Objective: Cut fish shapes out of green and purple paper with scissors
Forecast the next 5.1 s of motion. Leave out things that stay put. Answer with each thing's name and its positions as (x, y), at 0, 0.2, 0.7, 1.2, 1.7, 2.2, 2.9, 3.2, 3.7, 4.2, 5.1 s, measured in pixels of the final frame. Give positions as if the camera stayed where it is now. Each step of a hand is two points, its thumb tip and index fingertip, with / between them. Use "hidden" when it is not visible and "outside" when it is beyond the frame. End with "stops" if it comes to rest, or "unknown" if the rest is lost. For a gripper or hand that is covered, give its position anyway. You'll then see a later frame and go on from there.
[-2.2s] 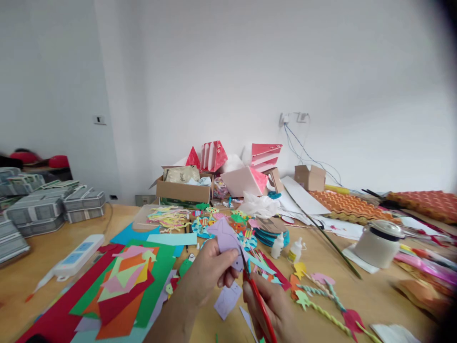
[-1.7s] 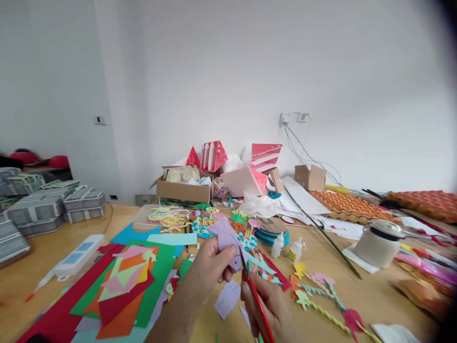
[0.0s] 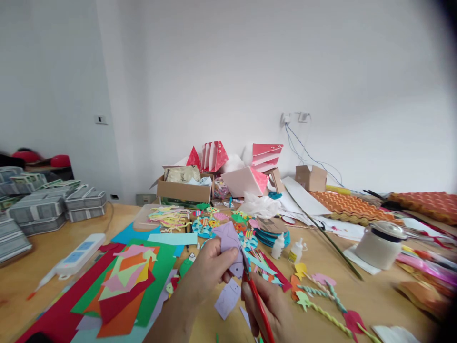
purple paper fish: (231, 246) (230, 245) (229, 246) (230, 247) (230, 249) (231, 252) (232, 254) stops

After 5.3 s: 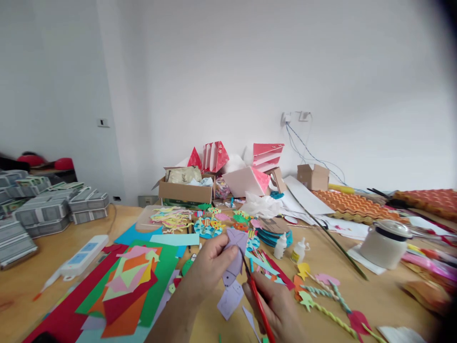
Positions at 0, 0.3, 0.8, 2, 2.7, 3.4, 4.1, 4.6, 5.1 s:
left hand: (240, 245)/(241, 255) (240, 246)/(242, 255) (241, 246)/(240, 256) (239, 248)/(235, 260) (237, 246)/(239, 257) (237, 247)/(238, 260) (238, 248)/(239, 260) (240, 248)/(242, 259) (235, 242)/(234, 247)

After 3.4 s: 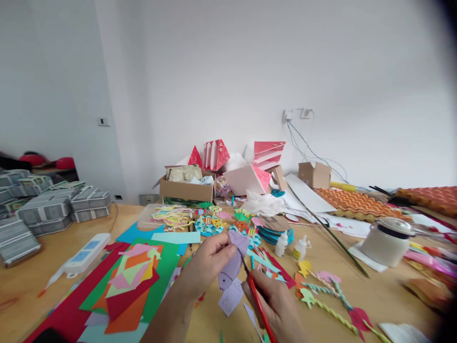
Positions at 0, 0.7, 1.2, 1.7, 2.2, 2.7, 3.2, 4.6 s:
red-handled scissors: (253, 285) (253, 285) (253, 285) (254, 286) (255, 285) (258, 291) (264, 299) (259, 290)
purple paper fish: (234, 258) (235, 259) (235, 260) (233, 257) (234, 250) (240, 256) (247, 264) (242, 257)
left hand: (238, 245)/(240, 257) (239, 246)/(240, 258) (241, 246)/(243, 257) (236, 240)/(235, 245) (230, 236)/(229, 238) (236, 239)/(238, 244) (246, 245)/(242, 249) (244, 246)/(240, 256)
right hand: (243, 280)/(256, 303) (242, 279)/(254, 299) (242, 280)/(255, 300) (239, 277)/(247, 302) (242, 277)/(245, 306) (241, 280)/(243, 303) (247, 281)/(236, 296) (245, 278)/(244, 304)

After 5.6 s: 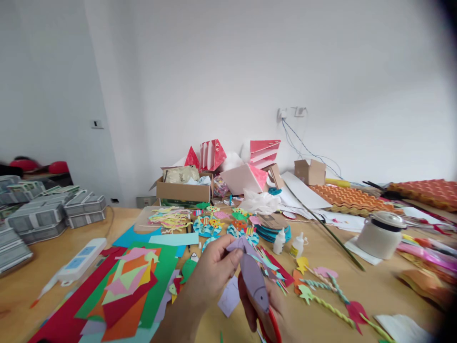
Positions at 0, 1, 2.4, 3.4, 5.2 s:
red-handled scissors: (269, 311) (264, 306) (261, 304) hidden outside
purple paper fish: (251, 272) (256, 271) (257, 271) (254, 277) (289, 327)
left hand: (243, 250)/(240, 260) (242, 251)/(240, 263) (240, 248)/(235, 262) (240, 249)/(236, 262) (277, 291)/(266, 296)
right hand: (244, 283)/(238, 305) (241, 276)/(245, 302) (241, 277)/(247, 303) unknown

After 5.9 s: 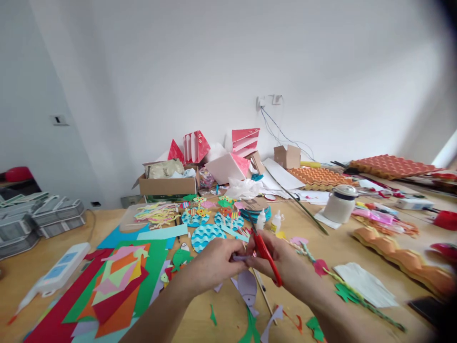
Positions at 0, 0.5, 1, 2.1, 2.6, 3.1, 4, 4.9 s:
red-handled scissors: (261, 247) (272, 232) (273, 237) (264, 245) (252, 259) (240, 273) stops
purple paper fish: (246, 281) (239, 242) (229, 234) (212, 239) (203, 241) (204, 241) (208, 242) (207, 242)
left hand: (248, 264)/(244, 270) (244, 245)/(237, 249) (230, 230)/(225, 237) (230, 237)/(229, 243) (223, 231)/(224, 240) (225, 230)/(224, 238) (228, 234)/(227, 241) (230, 234)/(227, 241)
right hand: (246, 258)/(251, 254) (250, 234)/(258, 232) (252, 237)/(260, 239) (240, 242)/(244, 248) unknown

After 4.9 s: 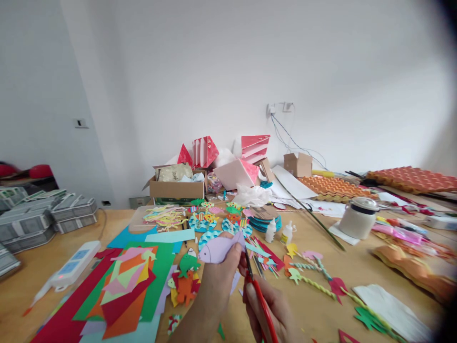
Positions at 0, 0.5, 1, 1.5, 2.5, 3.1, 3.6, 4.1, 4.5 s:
red-handled scissors: (256, 287) (257, 287) (258, 287) (260, 289) (263, 293) (264, 293) (265, 294) stops
purple paper fish: (219, 250) (221, 246) (222, 245) (224, 244) (229, 248) (231, 248) stops
left hand: (243, 243)/(240, 250) (242, 244)/(244, 252) (244, 245)/(246, 254) (244, 246)/(249, 260) (247, 257)/(251, 264) (246, 255)/(251, 264) (249, 257)/(253, 266) (247, 257)/(250, 267) (246, 256)/(248, 269)
right hand: (245, 279)/(246, 306) (249, 283)/(249, 311) (247, 286)/(252, 313) (244, 289)/(253, 313) (248, 294)/(257, 320) (258, 293)/(261, 320) (253, 293)/(255, 319) (251, 296)/(260, 324) (250, 294)/(259, 325)

